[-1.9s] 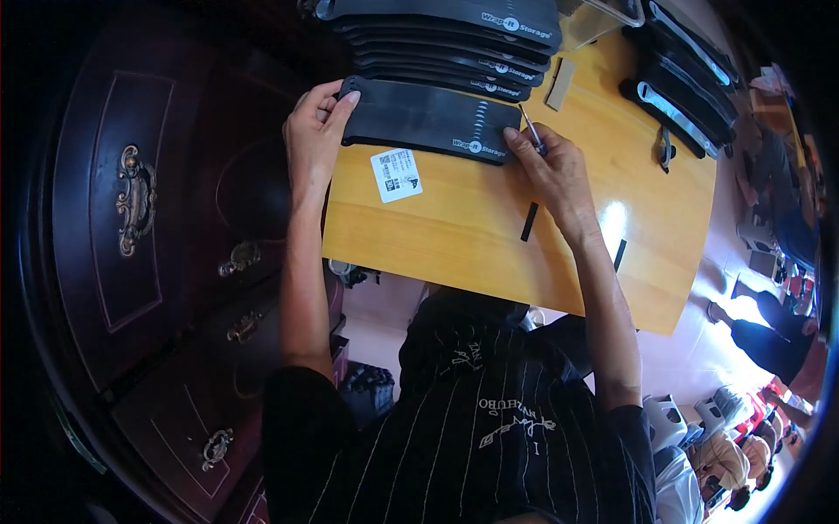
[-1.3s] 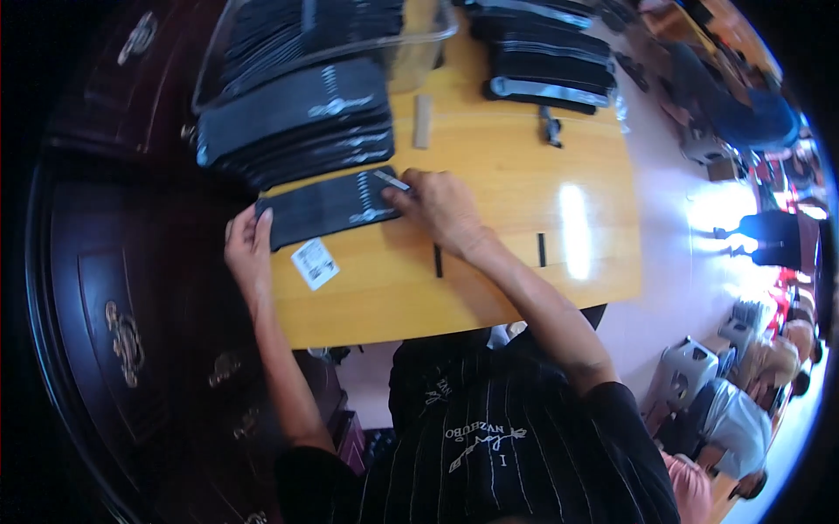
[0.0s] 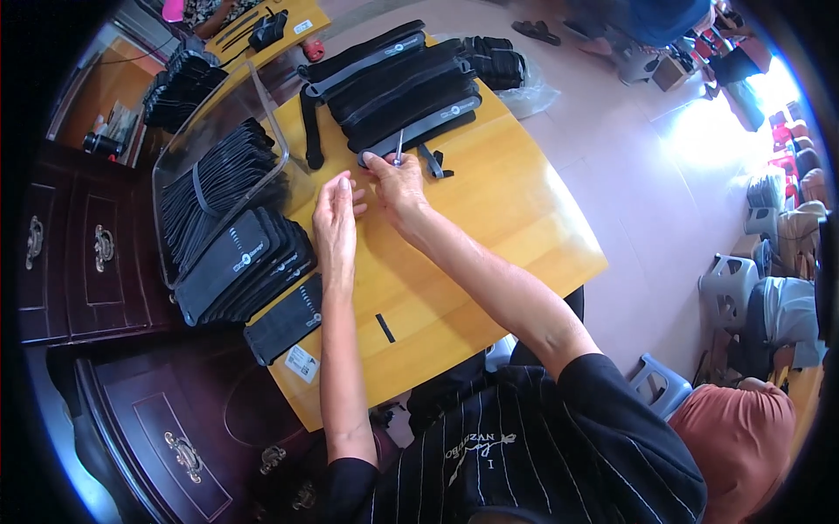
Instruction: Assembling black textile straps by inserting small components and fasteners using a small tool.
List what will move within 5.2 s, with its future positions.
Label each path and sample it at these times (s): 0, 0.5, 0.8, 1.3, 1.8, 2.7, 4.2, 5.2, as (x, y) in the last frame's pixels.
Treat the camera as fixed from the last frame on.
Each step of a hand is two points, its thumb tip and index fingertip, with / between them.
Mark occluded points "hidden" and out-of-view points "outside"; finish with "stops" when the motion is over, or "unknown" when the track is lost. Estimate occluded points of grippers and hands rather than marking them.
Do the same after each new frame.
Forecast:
small metal pick tool: (399, 148) (408, 157) (411, 159) (413, 162) (421, 184) (509, 301) (548, 294) (554, 329)
narrow bundle of gray straps: (422, 132) (429, 132) (433, 133) (434, 136) (433, 156) (465, 245) (458, 333) (440, 341)
left hand: (342, 177)/(350, 172) (365, 153)/(361, 162) (366, 151)/(359, 159) (369, 148)/(358, 151) (366, 153)/(355, 153) (479, 214)/(486, 195) (471, 336)/(471, 306) (503, 343)/(492, 320)
right hand: (367, 151)/(384, 157) (378, 157)/(390, 164) (380, 160)/(396, 168) (386, 166)/(391, 175) (393, 188)/(395, 190) (518, 312)/(522, 297) (531, 304)/(527, 333) (522, 347)/(527, 308)

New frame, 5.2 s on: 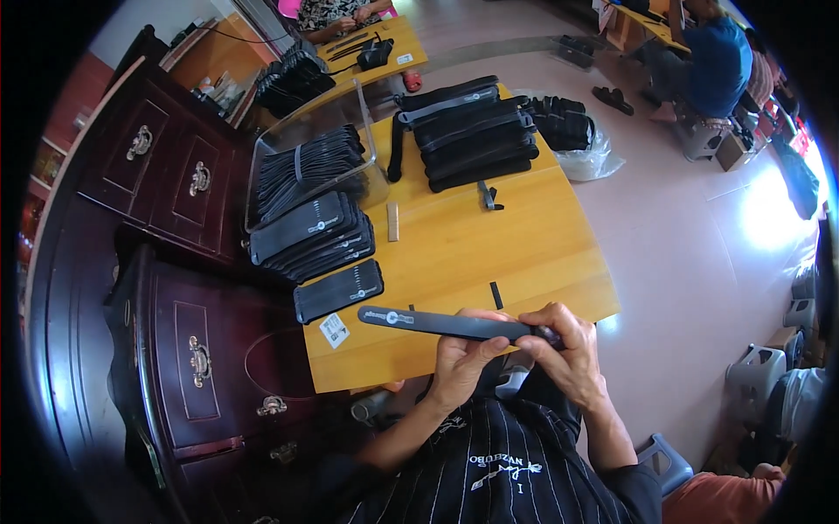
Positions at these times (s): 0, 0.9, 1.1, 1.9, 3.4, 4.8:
small metal pick tool: (548, 337) (538, 316) (519, 334) (509, 329) stops
narrow bundle of gray straps: (452, 326) (443, 328) (446, 329) (436, 326) (437, 334) (439, 332)
left hand: (502, 339)/(498, 319) (492, 325)/(487, 306) (494, 326)/(483, 309) stops
right hand: (517, 344)/(529, 315) (541, 330)/(546, 314) (526, 344)/(527, 335) (518, 340)/(515, 332) stops

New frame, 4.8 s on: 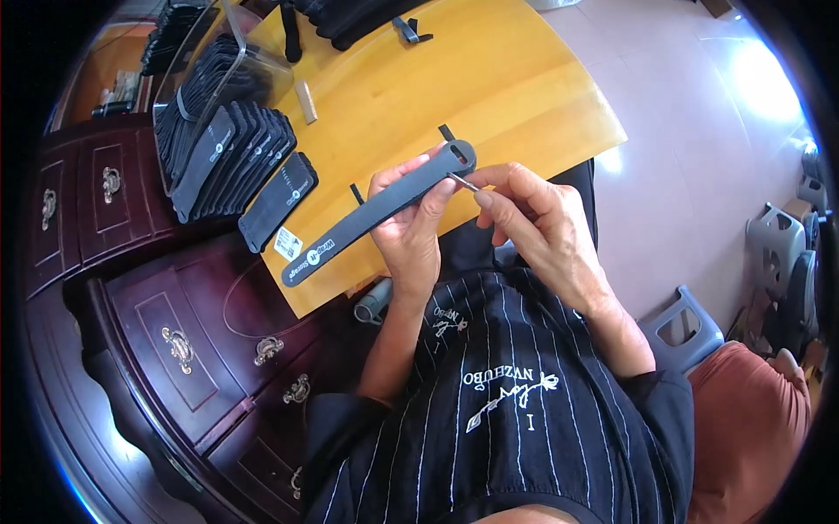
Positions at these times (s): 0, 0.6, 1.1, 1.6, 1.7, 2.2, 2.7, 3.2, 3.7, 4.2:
small metal pick tool: (468, 185) (470, 183) (471, 184) (469, 183) (470, 184) (470, 181) (473, 182) (467, 177) (474, 167) (483, 165)
narrow bundle of gray straps: (378, 211) (380, 210) (381, 209) (382, 207) (382, 207) (386, 212) (386, 213) (408, 243) (438, 241) (437, 243)
right hand: (487, 199)/(482, 186) (492, 192)/(475, 183) (491, 192)/(472, 184) (492, 191)/(472, 188) (492, 191)/(472, 188) (495, 190)/(472, 185) (495, 190)/(467, 186) (488, 185)/(459, 182) (485, 177)/(466, 173) (489, 178)/(490, 165)

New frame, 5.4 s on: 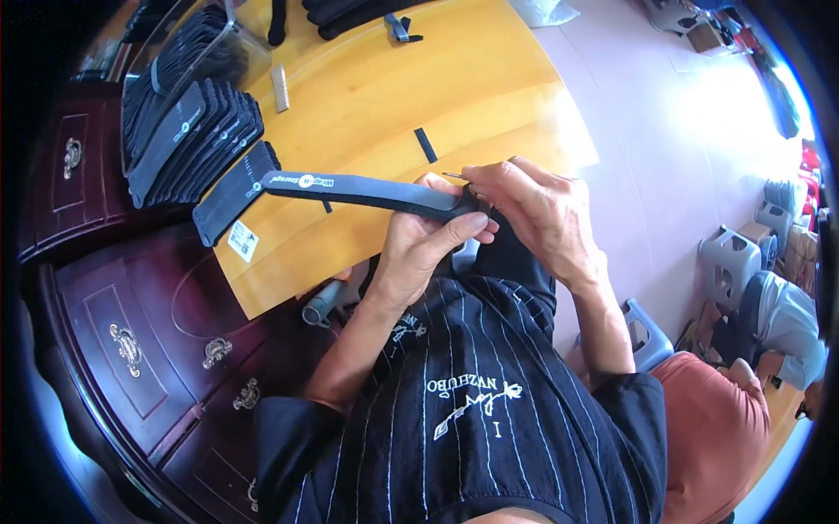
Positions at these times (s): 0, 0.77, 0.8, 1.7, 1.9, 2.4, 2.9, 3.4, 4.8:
small metal pick tool: (458, 177) (546, 149) (543, 142) (421, 42) (450, 55) (473, 159) (498, 153) (493, 76) (457, 9)
narrow bundle of gray straps: (374, 195) (385, 173) (380, 176) (348, 185) (342, 186) (401, 140) (398, 147) (362, 118) (378, 118)
single gray logo strap: (374, 189) (386, 165) (381, 169) (349, 178) (343, 179) (403, 139) (403, 147) (371, 127) (385, 118)
large pile of black straps: (361, 12) (361, 12) (361, 12) (361, 12) (361, 12) (361, 12) (361, 12) (361, 12) outside
small folded gray strap tie: (401, 29) (401, 29) (401, 29) (401, 29) (401, 29) (401, 29) (401, 29) (401, 29) (440, 13)
left hand: (481, 218)/(465, 198) (415, 205)/(437, 212) (407, 203)/(431, 210) (380, 205)/(403, 210) (372, 206)/(395, 208) (408, 174)/(452, 192) (391, 173)/(410, 184) (368, 150)/(356, 144) outside
right hand: (492, 197)/(480, 177) (517, 160)/(522, 119) (518, 152)/(525, 115) (418, 47)/(426, 42) (445, 57)/(456, 54) (433, 181)/(426, 151) (472, 173)/(461, 149) (481, 86)/(481, 85) (452, 28)/(462, 21)

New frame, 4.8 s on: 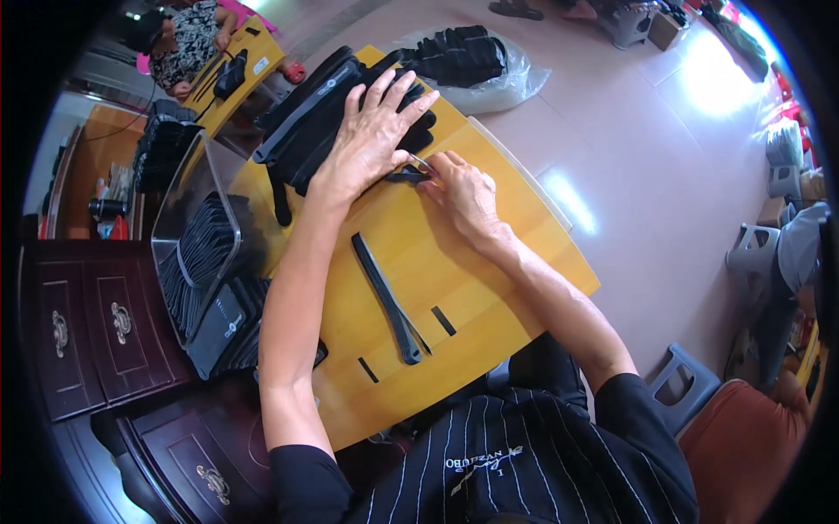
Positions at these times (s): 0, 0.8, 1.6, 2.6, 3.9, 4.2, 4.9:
small metal pick tool: (421, 164) (430, 131) (492, 131) hidden hidden hidden (451, 351)
narrow bundle of gray straps: (387, 299) (387, 299) (387, 299) (387, 299) (387, 299) (383, 291) (358, 333)
single gray logo strap: (392, 297) (392, 297) (392, 297) (392, 297) (392, 297) (390, 292) (370, 344)
small folded gray strap tie: (408, 176) (419, 145) hidden hidden hidden hidden hidden
left hand: (401, 150)/(438, 89) (410, 138)/(422, 108) (421, 139)/(455, 112) (367, 175)/(354, 120) (407, 316)/(373, 301) (405, 308)/(377, 292) (396, 357)/(378, 338)
right hand: (423, 186)/(429, 174) (426, 146)/(433, 137) (480, 141)/(493, 138) outside unknown

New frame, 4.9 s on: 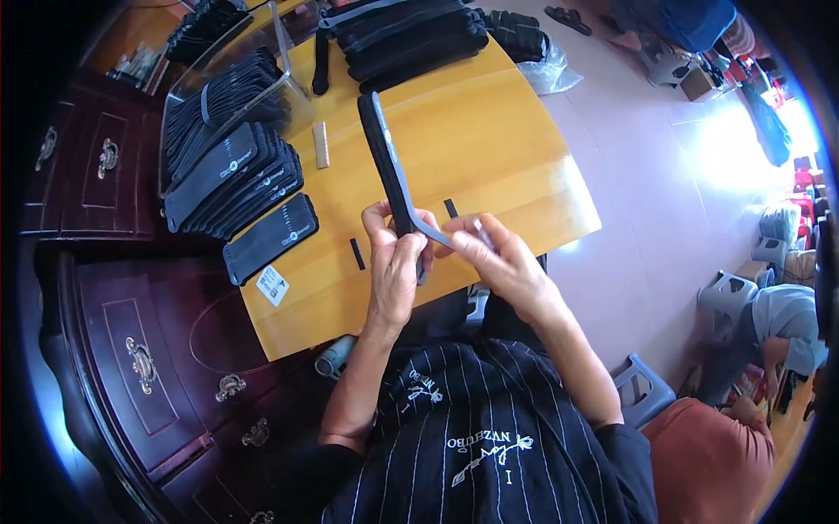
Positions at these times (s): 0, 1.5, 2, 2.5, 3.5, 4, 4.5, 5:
small metal pick tool: (481, 232) (502, 98) (450, 108) (459, 92) (470, 277) (467, 285) (465, 272) (464, 278)
narrow bundle of gray straps: (392, 183) (409, 241) (383, 243) (390, 253) (385, 276) (390, 282) (389, 305) (389, 299)
single gray logo strap: (405, 193) (527, 95) (472, 97) (473, 95) (463, 116) (463, 116) hidden hidden
left hand: (418, 229)/(402, 206) (407, 277)/(431, 259) (411, 280)/(416, 247) (440, 296)/(428, 248) (446, 275)/(421, 247) (443, 279)/(413, 253) (440, 277)/(412, 254) (442, 278)/(405, 256)
right hand: (456, 235)/(452, 233) (512, 104)/(515, 95) (447, 114)/(456, 100) (456, 102)/(456, 90) (486, 293)/(487, 277) (486, 301)/(486, 289) (484, 289)/(484, 282) (483, 292)/(479, 282)

